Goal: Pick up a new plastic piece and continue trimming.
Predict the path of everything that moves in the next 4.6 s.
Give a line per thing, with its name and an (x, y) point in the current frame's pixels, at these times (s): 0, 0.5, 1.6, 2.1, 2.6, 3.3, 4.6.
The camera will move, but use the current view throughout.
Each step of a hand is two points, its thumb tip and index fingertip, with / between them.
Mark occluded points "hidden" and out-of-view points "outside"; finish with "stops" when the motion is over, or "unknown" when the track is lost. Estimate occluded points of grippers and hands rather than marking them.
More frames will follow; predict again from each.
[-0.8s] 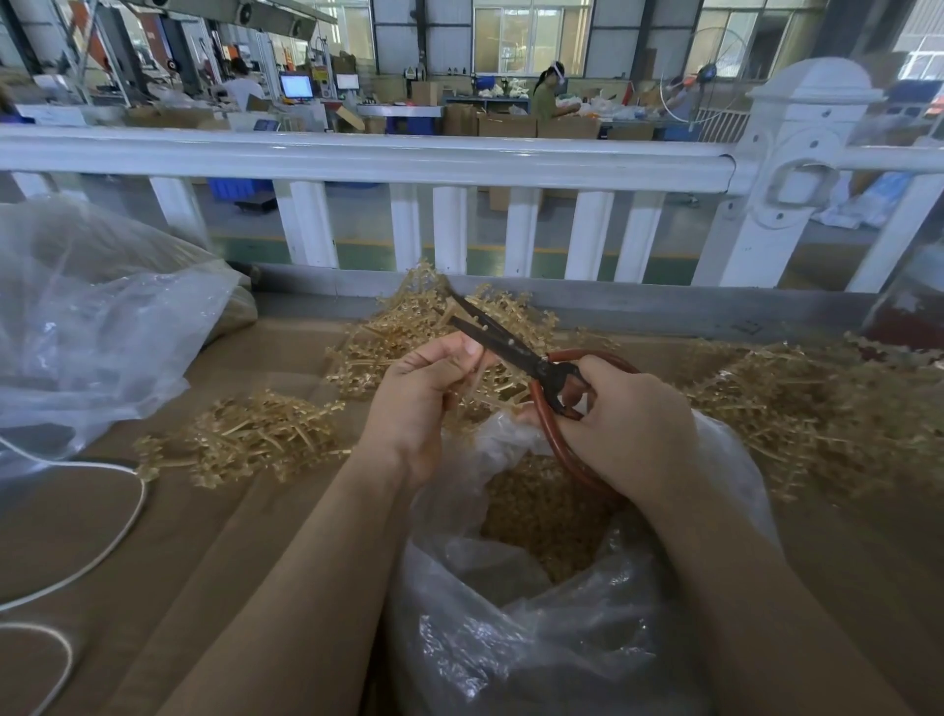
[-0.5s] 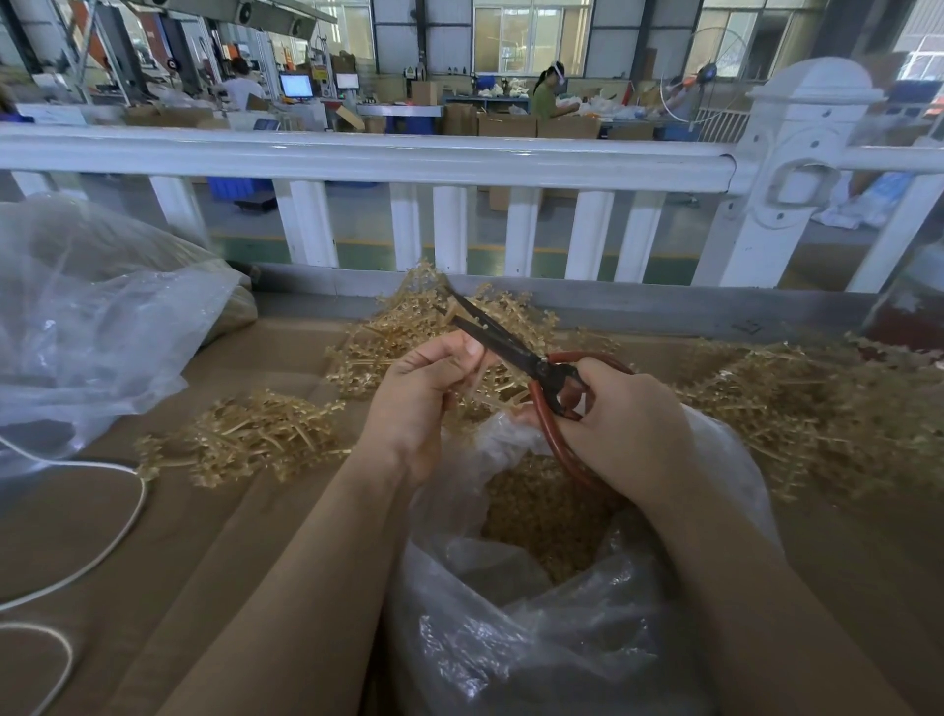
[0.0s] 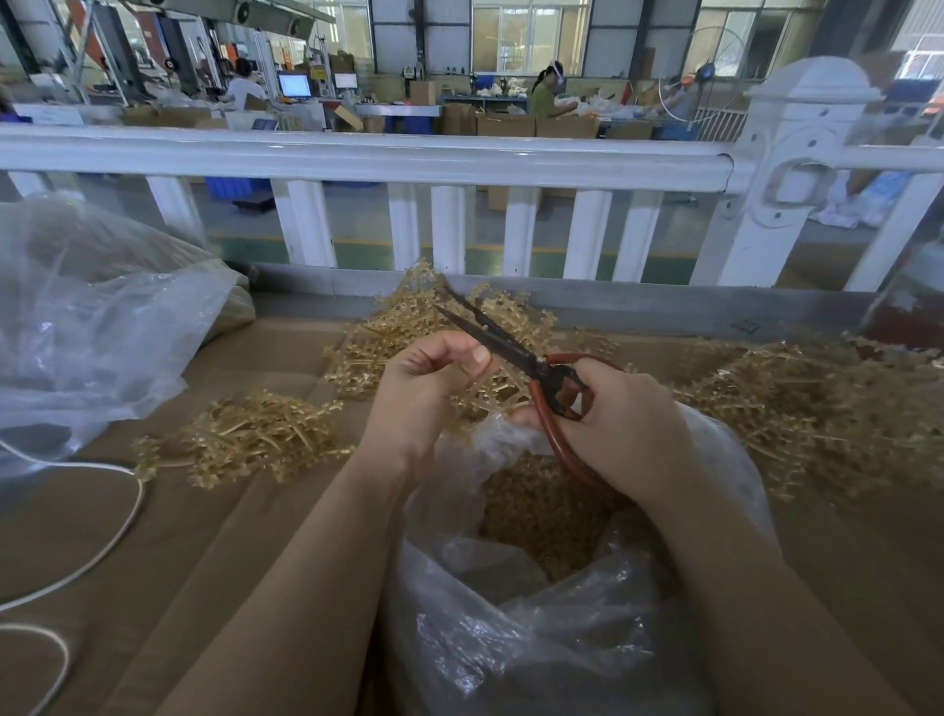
gold plastic sprig: (478, 369) (478, 369) (427, 319) (425, 310) (429, 309) (429, 313) (448, 325)
left hand: (485, 359)/(488, 353) (487, 355)/(490, 358) (485, 352)/(424, 354) (465, 348)/(430, 349) (481, 356)/(444, 325) (489, 350)/(456, 334) (483, 335)/(493, 339)

